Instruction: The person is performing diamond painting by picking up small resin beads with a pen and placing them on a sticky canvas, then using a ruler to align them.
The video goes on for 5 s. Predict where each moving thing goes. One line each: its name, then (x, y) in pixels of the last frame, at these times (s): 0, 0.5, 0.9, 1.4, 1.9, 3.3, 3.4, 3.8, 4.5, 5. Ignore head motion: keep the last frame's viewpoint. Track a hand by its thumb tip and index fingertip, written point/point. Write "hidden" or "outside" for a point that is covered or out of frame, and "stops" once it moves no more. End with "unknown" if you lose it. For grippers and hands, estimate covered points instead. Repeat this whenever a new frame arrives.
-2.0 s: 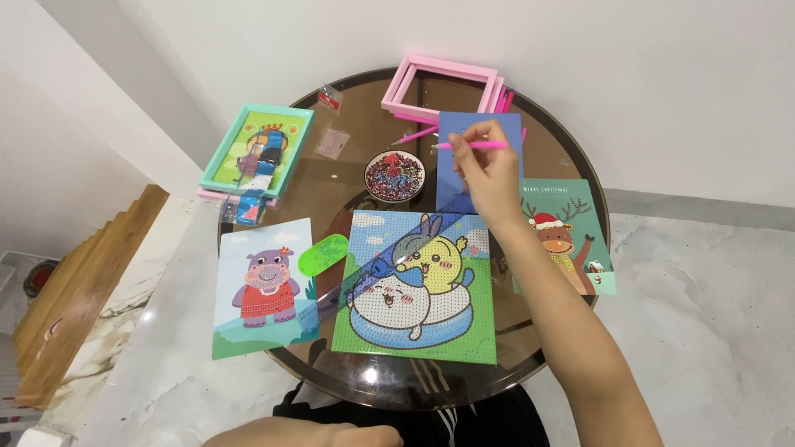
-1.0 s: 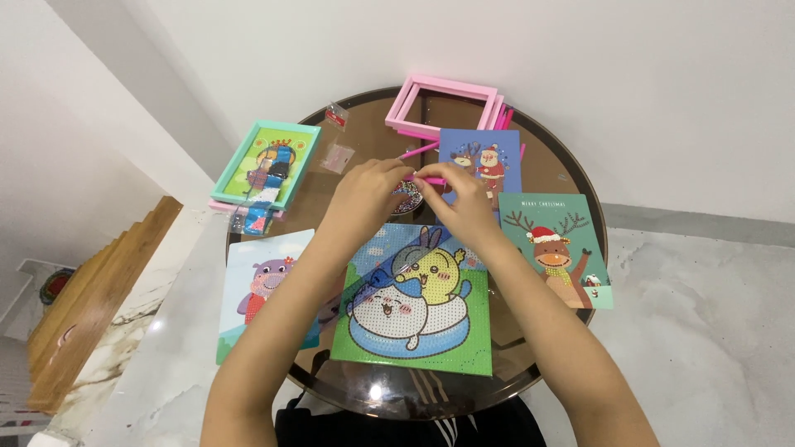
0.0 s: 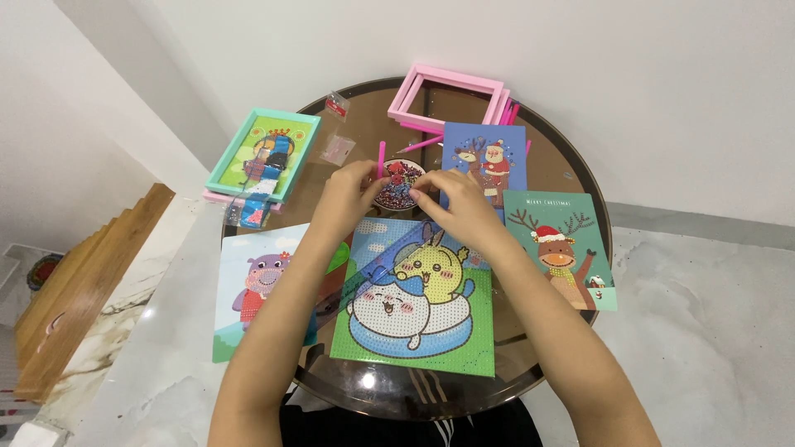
pink diamond painting pen: (380, 165) (387, 170) (390, 172) (392, 172) (390, 170) (385, 169) (385, 169) (387, 172) (390, 175) (391, 177)

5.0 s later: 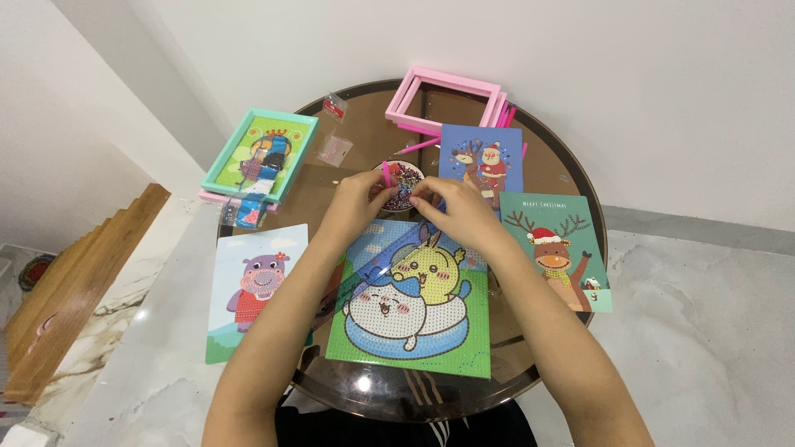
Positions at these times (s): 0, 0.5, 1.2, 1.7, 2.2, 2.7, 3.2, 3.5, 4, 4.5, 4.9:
pink diamond painting pen: (388, 178) (387, 175) (370, 159) (366, 153) (340, 127) (220, 241) (255, 272) (248, 267) (243, 266) (275, 275) (279, 278)
left hand: (394, 193)/(395, 185) (395, 192)/(395, 184) (391, 173)/(388, 165) (387, 163)/(383, 160) (361, 133)/(359, 132) (259, 246)/(254, 240) (283, 282)/(277, 271) (273, 276)/(264, 260) (264, 274)/(254, 255) (298, 285)/(291, 274) (297, 288)/(295, 279)
right hand: (414, 202)/(410, 199) (415, 202)/(411, 199) (414, 204)/(410, 196) (410, 205)/(408, 192) (410, 204)/(408, 194) (385, 227)/(381, 217) (358, 283)/(351, 270) (356, 287)/(349, 276) (354, 289)/(348, 276) (351, 295)/(344, 288) (350, 296)/(343, 290)

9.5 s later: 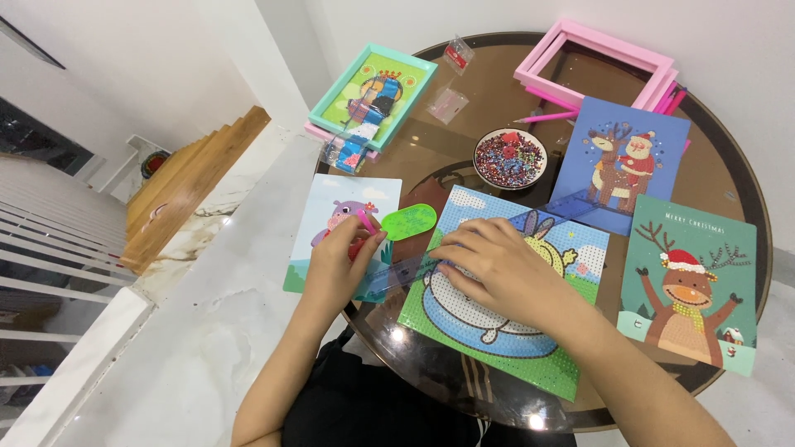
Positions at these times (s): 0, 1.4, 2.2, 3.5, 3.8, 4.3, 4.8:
pink diamond painting pen: (368, 223) (381, 232) (371, 253) (357, 265) (357, 260) (356, 251) (360, 253)
left hand: (381, 239)/(378, 230) (381, 246)/(394, 225) (379, 262)/(388, 250) (378, 261)/(389, 250) (375, 258)/(386, 242) (373, 250)/(379, 233) (379, 253)/(384, 239)

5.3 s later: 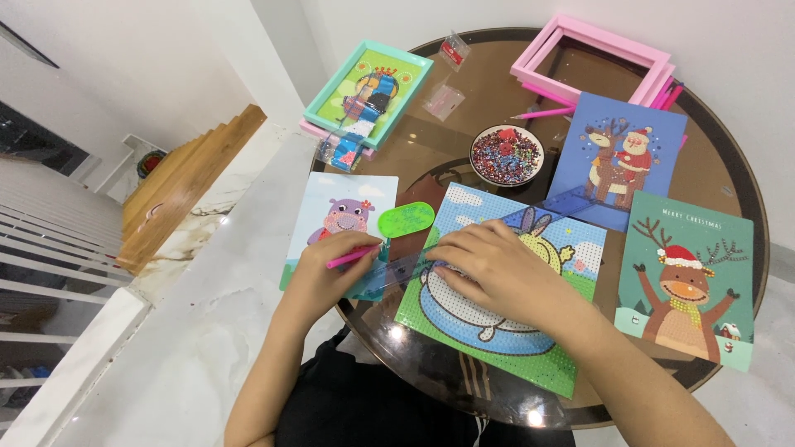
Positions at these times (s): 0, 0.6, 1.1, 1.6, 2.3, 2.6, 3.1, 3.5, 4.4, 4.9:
pink diamond painting pen: (354, 255) (346, 252) (356, 253) (350, 251) (351, 254) (352, 267) (352, 268) (344, 261) (379, 297) (419, 307)
left hand: (377, 256)/(382, 240) (371, 251)/(376, 237) (375, 253)/(380, 241) (373, 249)/(375, 238) (376, 251)/(377, 241) (372, 261)/(379, 249) (365, 265)/(381, 250) (365, 259)/(377, 243) (389, 289)/(405, 273) (423, 302)/(431, 290)
right hand: (439, 273)/(433, 260) (438, 273)/(432, 261) (437, 274)/(432, 261) (439, 274)/(433, 261) (439, 274)/(433, 261) (439, 274)/(433, 261) (438, 274)/(432, 261) (441, 272)/(434, 259) (439, 320)/(429, 310) (417, 403)/(398, 364)

